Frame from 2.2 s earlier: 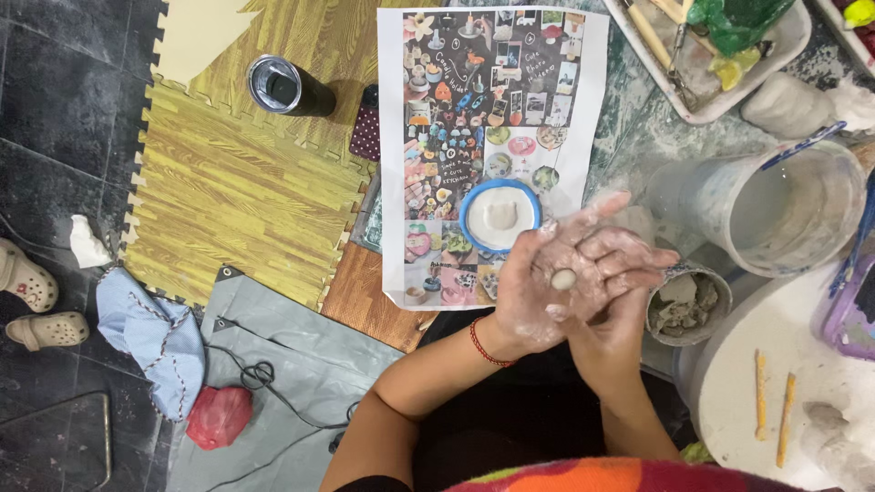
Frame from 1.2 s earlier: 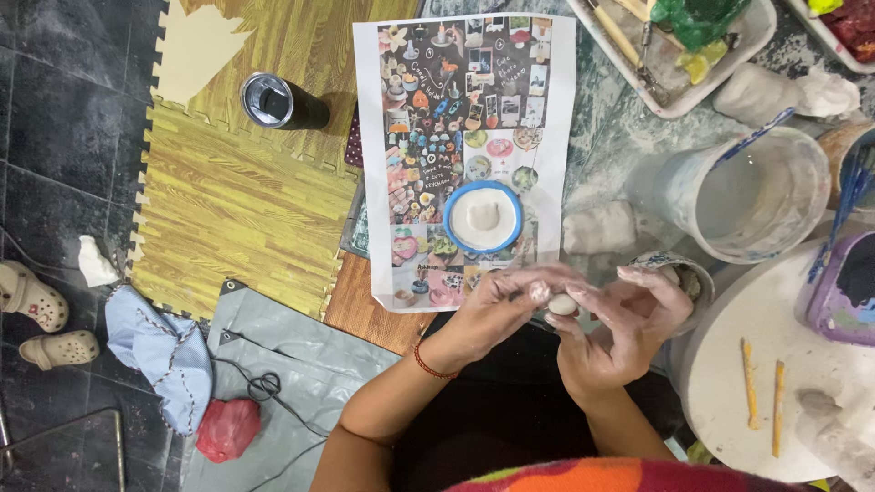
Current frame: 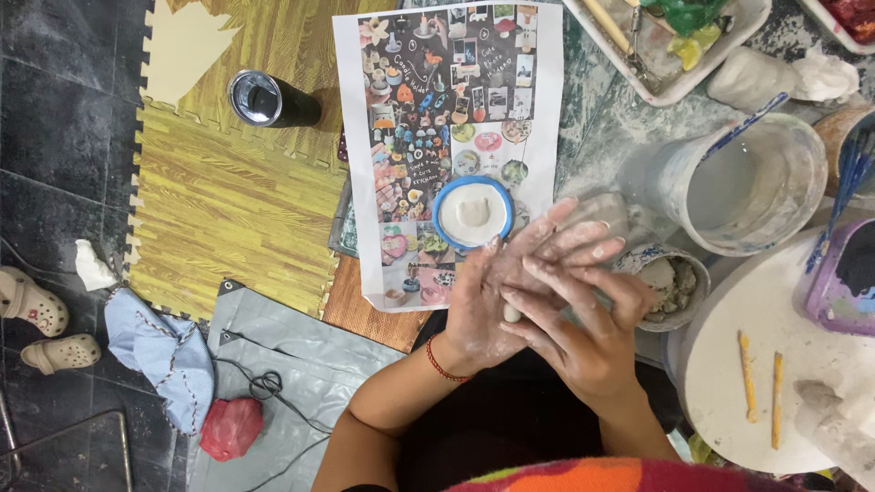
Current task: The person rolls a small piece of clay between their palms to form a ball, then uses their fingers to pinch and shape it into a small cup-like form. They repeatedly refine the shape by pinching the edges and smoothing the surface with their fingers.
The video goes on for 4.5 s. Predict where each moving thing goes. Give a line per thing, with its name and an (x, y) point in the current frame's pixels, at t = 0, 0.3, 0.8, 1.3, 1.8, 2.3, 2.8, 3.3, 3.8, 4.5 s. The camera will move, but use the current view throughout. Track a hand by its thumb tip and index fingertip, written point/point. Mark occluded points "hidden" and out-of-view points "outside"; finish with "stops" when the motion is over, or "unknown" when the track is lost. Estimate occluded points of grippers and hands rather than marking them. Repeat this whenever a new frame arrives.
small grey clay ball: (513, 312) (506, 308) hidden hidden hidden hidden hidden (527, 407) (608, 444) (620, 456)
left hand: (485, 234)/(577, 202) (471, 234)/(563, 198) (510, 266)/(540, 192) (491, 281)/(567, 210) (517, 310)/(573, 237) (529, 330)/(575, 241) (505, 283)/(553, 230) (489, 325)/(592, 267) (608, 434)/(656, 396) (601, 438)/(627, 431)
right hand: (505, 324)/(515, 290) (498, 333)/(509, 279) (455, 436)/(448, 309) (509, 416)/(546, 296) (514, 331)/(562, 252) (519, 370)/(525, 271) (523, 390)/(540, 241) (561, 450)/(604, 396) (579, 462)/(623, 442) (609, 476)/(645, 483)

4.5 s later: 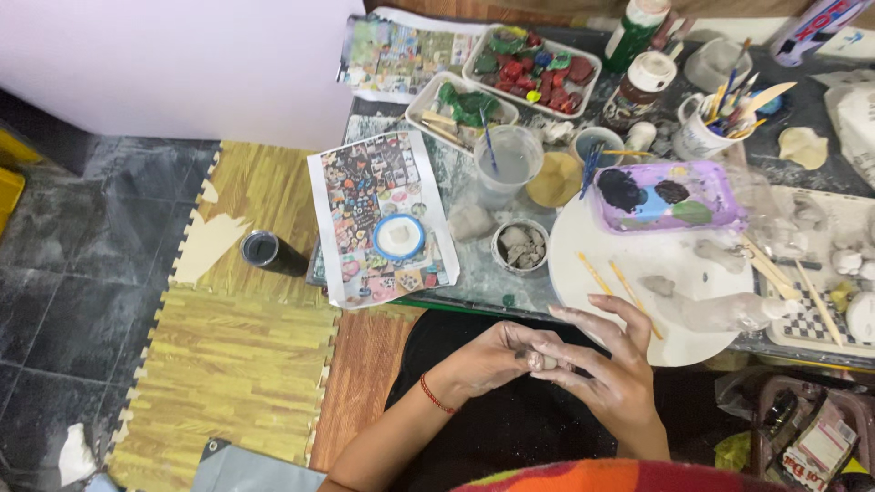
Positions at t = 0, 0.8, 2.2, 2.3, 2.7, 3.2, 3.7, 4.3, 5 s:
small grey clay ball: (544, 361) (554, 353) (545, 349) (548, 349) (548, 337) (530, 357) (534, 370) (531, 368) (535, 361)
left hand: (534, 362)/(554, 362) (553, 361)/(562, 350) (542, 356)/(557, 344) (545, 357)/(552, 342) (554, 351)/(539, 293) (526, 363)/(533, 339) (522, 381)/(537, 355) (522, 378)/(535, 355) (526, 377)/(544, 349)
right hand: (540, 374)/(545, 342) (555, 362)/(557, 334) (542, 358)/(551, 328) (540, 348)/(557, 325) (543, 338)/(543, 325) (554, 371)/(528, 343) (535, 374)/(527, 358) (529, 365)/(522, 350) (528, 349)/(509, 336)

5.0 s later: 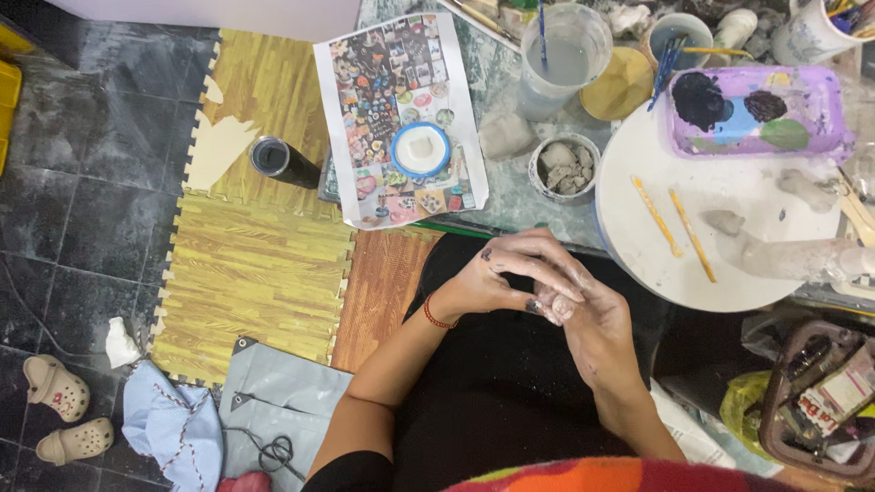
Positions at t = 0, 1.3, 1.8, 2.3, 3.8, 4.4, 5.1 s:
small grey clay ball: (562, 305) (553, 292) (556, 294) (553, 292) (547, 271) (505, 198) (498, 192)
left hand: (550, 321)/(573, 292) (545, 306)/(560, 283) (545, 308)/(564, 281) (545, 309)/(563, 283) (541, 288)/(557, 265) (505, 210)/(512, 188) (497, 205)/(491, 180)
right hand: (555, 293)/(532, 274) (558, 299)/(547, 283) (561, 295)/(548, 269) (562, 295)/(547, 279) (552, 280)/(538, 265) (516, 198)/(518, 188) (508, 188)/(501, 193)

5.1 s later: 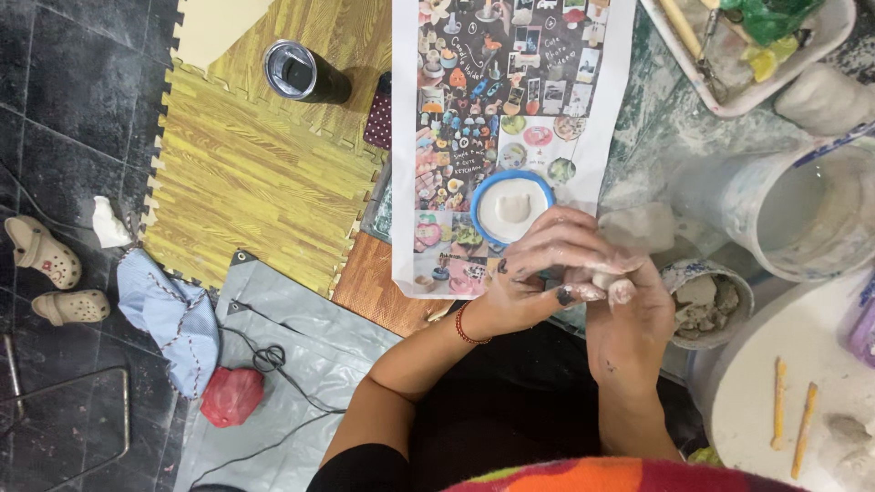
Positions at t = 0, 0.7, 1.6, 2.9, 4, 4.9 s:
small grey clay ball: (606, 279) (612, 289) (587, 311) (582, 315) (752, 424) (769, 423)
left hand: (597, 295)/(605, 264) (603, 309)/(619, 263) (575, 340)/(615, 309) (589, 318)/(598, 298) (738, 430)/(745, 412) (741, 417)/(784, 419)
right hand: (625, 289)/(607, 267) (631, 296)/(603, 257) (606, 324)/(621, 304) (599, 326)/(640, 315) (793, 445)/(737, 399) (804, 446)/(848, 440)

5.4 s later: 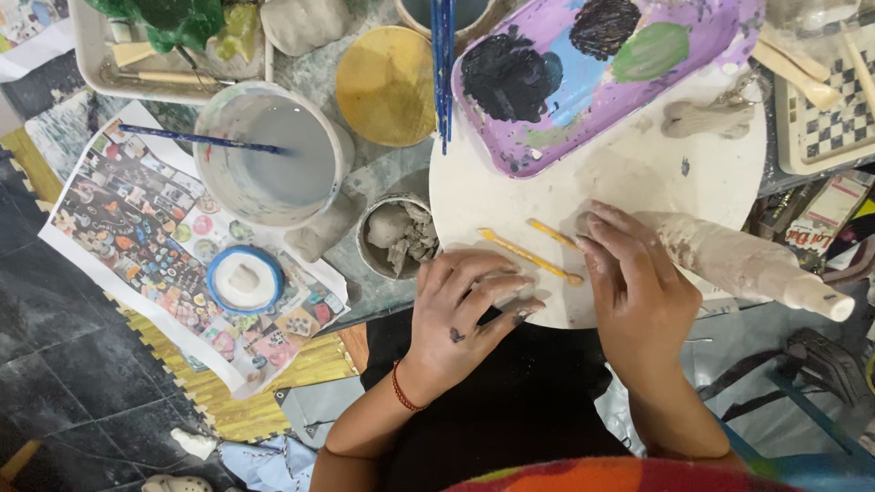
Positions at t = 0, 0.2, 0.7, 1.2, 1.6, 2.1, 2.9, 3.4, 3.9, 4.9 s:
small grey clay ball: (524, 291) (524, 289) (524, 283) (525, 291) (526, 299) (537, 352) (542, 439) stops
left hand: (525, 311)/(524, 280) (529, 305)/(527, 273) (519, 303)/(522, 270) (520, 304)/(524, 276) (519, 304)/(524, 277) (544, 339)/(524, 316) (555, 369)/(546, 355) (555, 370)/(547, 358) (555, 370)/(545, 354) (564, 371)/(548, 365)
right hand: (589, 239)/(598, 224) (580, 239)/(591, 227) (583, 240)/(598, 220) (582, 234)/(593, 236) (592, 228)/(601, 232) (609, 253)/(619, 245) (653, 303)/(640, 288) (643, 273)/(631, 263) (600, 253)/(611, 247) (591, 250)/(596, 246)

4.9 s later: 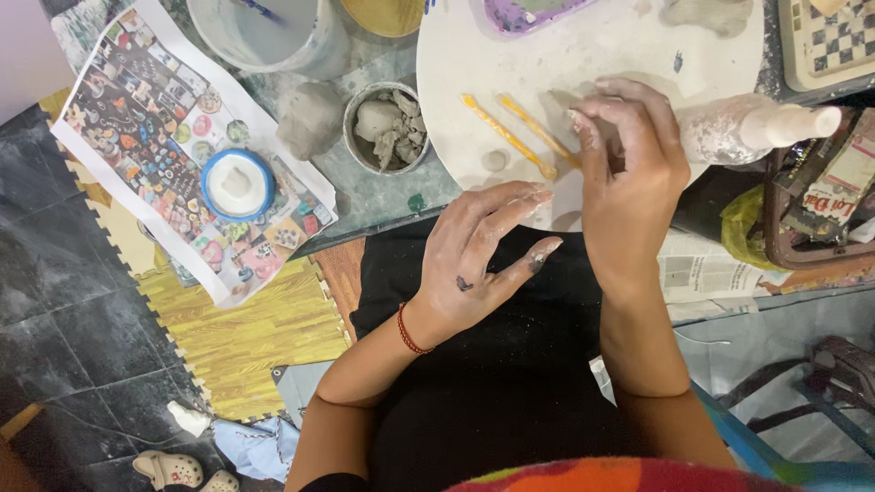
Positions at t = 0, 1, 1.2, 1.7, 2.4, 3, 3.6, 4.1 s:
left hand: (557, 242)/(533, 196) (528, 223)/(525, 207) (519, 227)/(534, 207) (521, 218)/(532, 195) (538, 227)/(498, 169) (552, 255)/(494, 164) (538, 252)/(498, 162) (528, 255)/(505, 167)
right hand: (582, 115)/(585, 103) (537, 254)/(550, 233) (536, 250)/(550, 228) (535, 247)/(551, 226) (547, 255)/(559, 237) (553, 281)/(568, 258) (555, 290)/(575, 274) (533, 279)/(553, 267)

